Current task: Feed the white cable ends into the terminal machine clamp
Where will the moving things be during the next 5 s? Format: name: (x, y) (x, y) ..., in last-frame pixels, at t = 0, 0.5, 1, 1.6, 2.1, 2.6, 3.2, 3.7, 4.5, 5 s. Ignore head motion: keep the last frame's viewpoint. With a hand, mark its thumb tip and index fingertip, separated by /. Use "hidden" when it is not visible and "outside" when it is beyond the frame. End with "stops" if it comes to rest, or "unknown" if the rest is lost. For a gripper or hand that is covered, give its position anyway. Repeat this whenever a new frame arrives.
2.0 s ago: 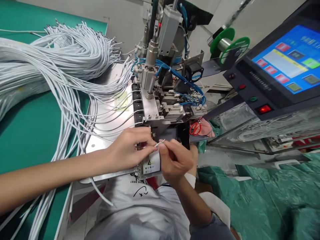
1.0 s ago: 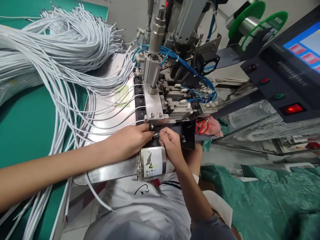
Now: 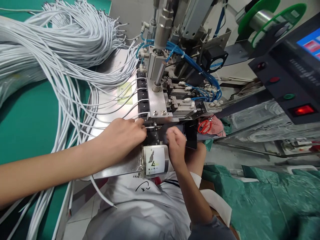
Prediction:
white cable: (149, 127) (137, 122) (122, 114) stops
white cable: (98, 191) (100, 181) (118, 146) (126, 135) (125, 137) (169, 148) (165, 144) (164, 141) (159, 134) (161, 133)
left hand: (132, 132)/(137, 133) (143, 135)/(144, 140) unknown
right hand: (171, 131)/(170, 139) (108, 188)/(99, 188) (148, 171)/(144, 163) (169, 157)/(172, 156) (175, 152)/(170, 148) (171, 148)/(169, 143) (169, 145)/(162, 146) (167, 142)/(163, 148) (165, 130)/(164, 138) (163, 129)/(162, 136)

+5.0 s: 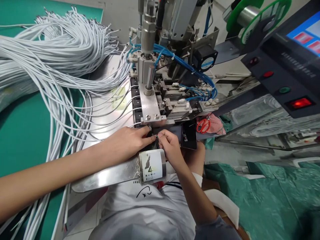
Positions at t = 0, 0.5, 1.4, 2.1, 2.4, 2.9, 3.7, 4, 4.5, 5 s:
white cable: (156, 136) (155, 136) (137, 122) (108, 125) stops
white cable: hidden hidden hidden (46, 194) (137, 165) (149, 147) (126, 139) (136, 139) (149, 137) (151, 135)
left hand: (141, 141)/(154, 138) (142, 141)/(153, 137) (123, 127)/(128, 127) (155, 169)/(154, 166) (150, 145)/(160, 133) (150, 142)/(158, 145) (147, 138)/(139, 146) (143, 137)/(140, 144) (139, 140)/(142, 144) (142, 139)/(145, 139)
right hand: (159, 132)/(158, 140) (158, 132)/(159, 139) (77, 205)/(66, 196) (100, 197)/(98, 204) (161, 148)/(166, 136) (158, 140)/(156, 140) (154, 137)/(150, 143) (154, 137)/(152, 148) (162, 133)/(160, 139) (156, 131)/(158, 139)

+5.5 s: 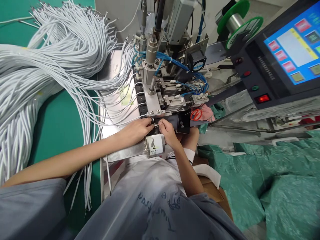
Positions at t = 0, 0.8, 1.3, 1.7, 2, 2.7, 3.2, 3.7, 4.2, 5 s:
white cable: (156, 125) (139, 118) (120, 123) stops
white cable: (109, 175) (109, 175) (111, 135) (160, 131) (159, 129) (155, 131) (156, 130) (158, 130) (156, 127) (156, 125)
left hand: (148, 127)/(152, 126) (136, 122)/(137, 121) (160, 142)/(162, 140) (156, 130)/(159, 133) (154, 130)/(160, 132) (154, 132)/(150, 136) (152, 129)/(151, 132) (158, 132)/(156, 136) (149, 128)/(153, 128) (147, 128)/(151, 128)
right hand: (159, 122)/(160, 128) (145, 148)/(143, 154) (136, 160)/(137, 167) (162, 130)/(162, 127) (162, 129)/(160, 130) (158, 130)/(157, 137) (160, 130)/(162, 140) (159, 128)/(155, 131) (160, 127)/(163, 139) (160, 124)/(161, 129)

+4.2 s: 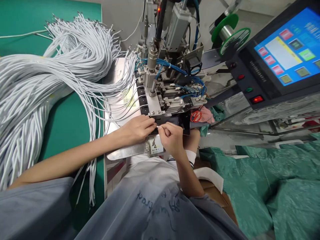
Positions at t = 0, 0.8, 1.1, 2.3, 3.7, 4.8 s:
white cable: (158, 126) (158, 125) (158, 125) (144, 116) (129, 119) (129, 119)
left hand: (151, 127)/(155, 127) (149, 128)/(152, 129) (148, 129)/(157, 126) (138, 121)/(141, 120) (160, 136)/(163, 133) (152, 125)/(159, 127)
right hand: (160, 127)/(163, 137) (161, 124)/(162, 129) (160, 124)/(162, 130) (146, 142)/(143, 144) unknown

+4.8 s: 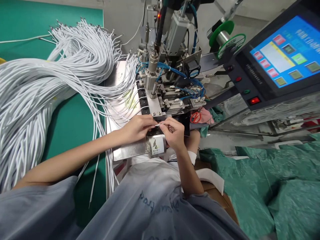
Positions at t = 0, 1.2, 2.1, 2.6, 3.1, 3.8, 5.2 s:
white cable: (158, 124) (160, 126) (159, 127) (159, 127) (152, 126) (145, 118) (128, 123)
white cable: hidden hidden hidden hidden hidden (109, 161) (162, 134)
left hand: (153, 126)/(160, 128) (152, 129)/(153, 131) (150, 129)/(157, 127) (149, 129)/(157, 128) (142, 128)/(143, 129) (146, 120)/(141, 120) (159, 134)/(162, 138)
right hand: (160, 124)/(157, 126) (166, 126)/(163, 130) (162, 125)/(161, 128) (160, 124)/(161, 128) (166, 124)/(166, 129) (110, 169)/(116, 176) (165, 133)/(161, 133)

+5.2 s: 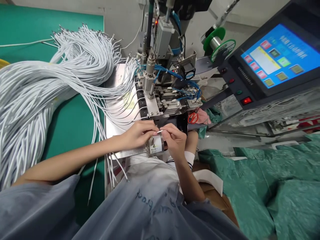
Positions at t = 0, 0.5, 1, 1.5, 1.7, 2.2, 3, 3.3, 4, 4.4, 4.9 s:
white cable: (159, 132) (159, 132) (158, 129) (156, 126) (157, 126) (156, 126) (143, 117) (145, 117) (125, 117) stops
white cable: (121, 166) (121, 166) (121, 166) (121, 166) (121, 166) (121, 166) (121, 166) (117, 158) (158, 124) (158, 126) (156, 128)
left hand: (157, 132)/(159, 135) (157, 134)/(160, 137) (154, 132)/(155, 133) (147, 128)/(152, 127) (147, 129)/(155, 126) (147, 129)/(154, 126) (139, 122)/(140, 123) (142, 121)/(141, 124) (153, 124)/(157, 127) (155, 125)/(158, 129) (154, 127)/(156, 131)
right hand: (162, 130)/(159, 131) (161, 130)/(159, 134) (161, 128)/(163, 138) (161, 125)/(160, 127) (159, 124)/(159, 127) (158, 123)/(159, 128) (160, 133)/(158, 139) (123, 167)/(122, 173) (160, 127)/(161, 123) (158, 125)/(157, 124) (157, 128)/(156, 130)

